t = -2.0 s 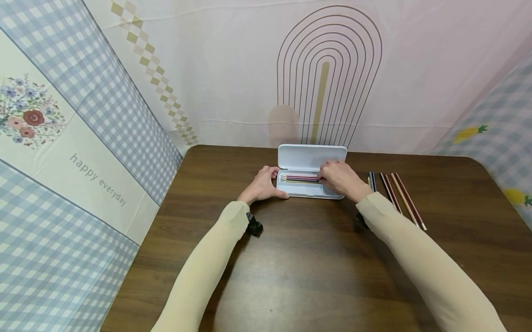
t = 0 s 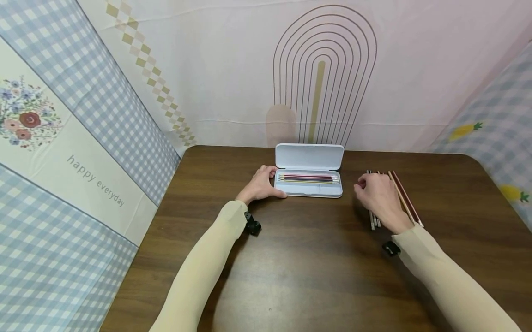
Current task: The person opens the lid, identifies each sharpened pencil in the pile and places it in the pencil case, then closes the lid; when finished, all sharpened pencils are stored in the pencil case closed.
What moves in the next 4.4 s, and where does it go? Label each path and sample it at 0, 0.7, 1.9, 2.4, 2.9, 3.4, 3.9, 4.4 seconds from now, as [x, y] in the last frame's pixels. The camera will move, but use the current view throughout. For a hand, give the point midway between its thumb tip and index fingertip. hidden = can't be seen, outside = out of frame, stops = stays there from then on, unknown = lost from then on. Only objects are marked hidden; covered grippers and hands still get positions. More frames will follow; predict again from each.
yellow sharpened pencil: [371, 206] [371, 206] [369, 201] [370, 196] [367, 187] [352, 184] [330, 176] [317, 174]
right hand: [359, 185] [370, 206] [370, 205] [371, 203] [367, 195] [355, 190] [340, 182] [328, 177]

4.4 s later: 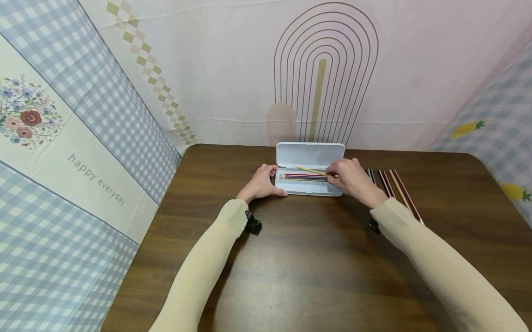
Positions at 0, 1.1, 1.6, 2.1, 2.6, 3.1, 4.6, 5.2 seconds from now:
yellow sharpened pencil: [318, 172] [306, 175] [306, 175] [306, 175] [306, 175] [306, 175] [309, 176] hidden
right hand: [329, 176] [318, 175] [316, 175] [315, 175] [315, 175] [315, 175] [342, 154] [335, 176]

